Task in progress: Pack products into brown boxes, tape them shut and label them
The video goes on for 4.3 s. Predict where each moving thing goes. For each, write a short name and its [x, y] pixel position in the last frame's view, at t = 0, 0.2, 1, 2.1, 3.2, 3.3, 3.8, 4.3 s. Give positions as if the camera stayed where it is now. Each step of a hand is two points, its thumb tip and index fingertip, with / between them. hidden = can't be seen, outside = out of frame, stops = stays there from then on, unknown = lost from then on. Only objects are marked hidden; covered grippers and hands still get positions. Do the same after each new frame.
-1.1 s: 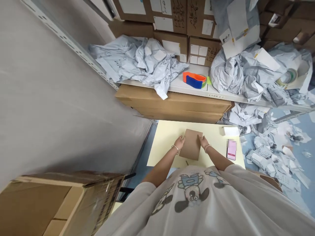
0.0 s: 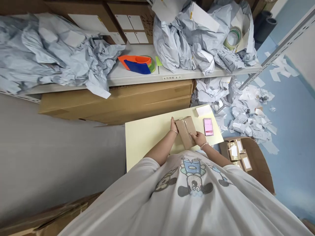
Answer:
white label: hidden hidden hidden [198, 104] [188, 108] [191, 107] [202, 109] [198, 114]
left hand: [175, 116]/[182, 120] [183, 117]/[184, 119] [184, 120]/[182, 122] [199, 106]/[199, 106] [187, 106]/[184, 110] [189, 106]/[185, 109] [197, 107]/[193, 112] [191, 112]/[188, 114]
right hand: [191, 134]/[193, 136] [191, 130]/[195, 136] [203, 115]/[201, 116] [199, 119]/[195, 116] [204, 104]/[203, 101] [202, 102]/[202, 101] [217, 111]/[214, 112] [213, 121]/[210, 120]

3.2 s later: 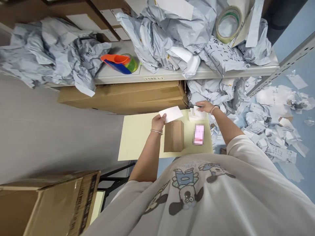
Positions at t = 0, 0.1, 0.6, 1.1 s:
white label: [171, 114] [172, 114] [173, 123] [160, 131]
left hand: [169, 112]/[167, 116] [167, 113]/[167, 115] [165, 120]/[167, 123] [152, 127]/[159, 125]
right hand: [195, 110]/[195, 106] [192, 108]/[193, 106] [185, 130]/[188, 129] [168, 146]/[174, 141]

